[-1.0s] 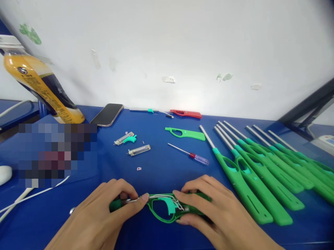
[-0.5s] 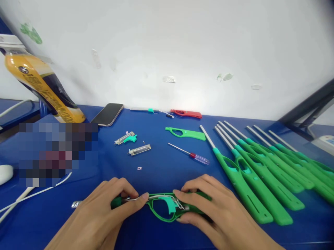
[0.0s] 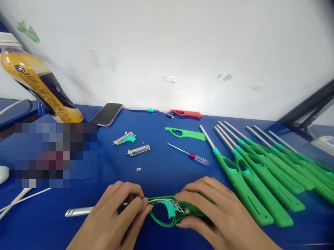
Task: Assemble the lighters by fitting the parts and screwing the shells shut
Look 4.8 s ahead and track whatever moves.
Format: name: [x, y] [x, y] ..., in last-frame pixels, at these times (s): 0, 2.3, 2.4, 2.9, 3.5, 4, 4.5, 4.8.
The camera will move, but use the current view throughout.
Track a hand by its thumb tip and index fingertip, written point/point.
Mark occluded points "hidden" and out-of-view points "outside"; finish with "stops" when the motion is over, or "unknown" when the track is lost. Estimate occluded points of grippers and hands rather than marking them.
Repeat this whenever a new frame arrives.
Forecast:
green lighter body with metal nozzle: [164, 210] [168, 212] [167, 212] [167, 212] [165, 202] stops
clear lighter gas tank: [139, 150] [139, 150] [139, 150] [139, 150] [139, 150] [139, 150] [135, 152] [159, 139]
small metal adjuster lever: [138, 169] [138, 169] [138, 169] [138, 169] [138, 169] [138, 169] [138, 169] [145, 168]
left hand: [141, 203]/[148, 210] [141, 214]/[165, 208] [142, 212]/[166, 206] unknown
right hand: [179, 219]/[176, 201] [192, 193]/[186, 202] [192, 194]/[186, 202] [189, 195]/[186, 203] [208, 195]/[200, 197] [183, 138]/[182, 138] [136, 152]/[136, 149] [165, 142]/[161, 139]

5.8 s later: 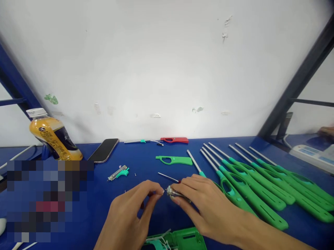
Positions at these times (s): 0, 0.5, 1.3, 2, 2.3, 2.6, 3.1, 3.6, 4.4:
clear lighter gas tank: [177, 194] [177, 198] [176, 207] [178, 197] [179, 198] [180, 197] [180, 200] [179, 210] [180, 203]
left hand: [156, 191]/[162, 196] [152, 194]/[162, 205] [154, 206]/[162, 219] [158, 193]/[166, 196] [163, 192]/[165, 194] [158, 195]/[168, 196] [144, 202]/[162, 192] [147, 205]/[164, 196] [158, 196]/[165, 196]
right hand: [175, 198]/[169, 198] [174, 205]/[170, 207] [174, 213]/[173, 219] [176, 203]/[171, 210] [176, 202]/[170, 209] [177, 201]/[171, 207] [176, 205]/[177, 215] [173, 215]/[169, 216] [176, 205]/[177, 218]

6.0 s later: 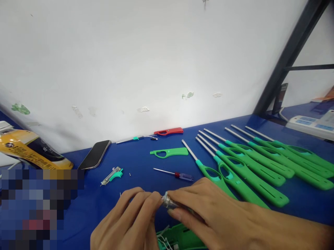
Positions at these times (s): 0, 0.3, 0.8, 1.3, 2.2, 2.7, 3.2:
green lighter body with metal nozzle: [165, 240] [161, 244] [163, 249] outside outside outside outside
clear lighter gas tank: [176, 206] [182, 189] [186, 217] [184, 218] [183, 220] [179, 222] [178, 221]
small metal adjuster lever: hidden [165, 185] [175, 228] [173, 228] [172, 229] [171, 228] [169, 227]
left hand: [143, 201]/[159, 199] [156, 210]/[162, 209] [157, 224]/[165, 229] [158, 222]/[165, 236] [159, 225]/[165, 239] [158, 223]/[164, 242] [156, 222]/[164, 236]
right hand: [170, 211]/[175, 219] [175, 191]/[176, 202] [182, 215]/[197, 231] [179, 216]/[192, 229] [177, 213]/[191, 231] [176, 220]/[191, 234] [174, 217]/[186, 232]

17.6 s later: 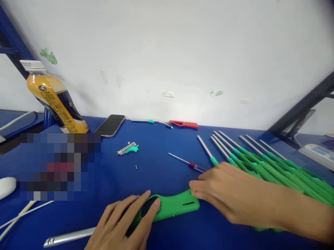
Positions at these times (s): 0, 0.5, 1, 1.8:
screwdriver with red and purple handle: [190, 165] [190, 165] [194, 158] [232, 172]
right hand: [199, 192]/[207, 203] [199, 172]/[202, 170] [203, 162]/[208, 161] [244, 160]/[235, 162]

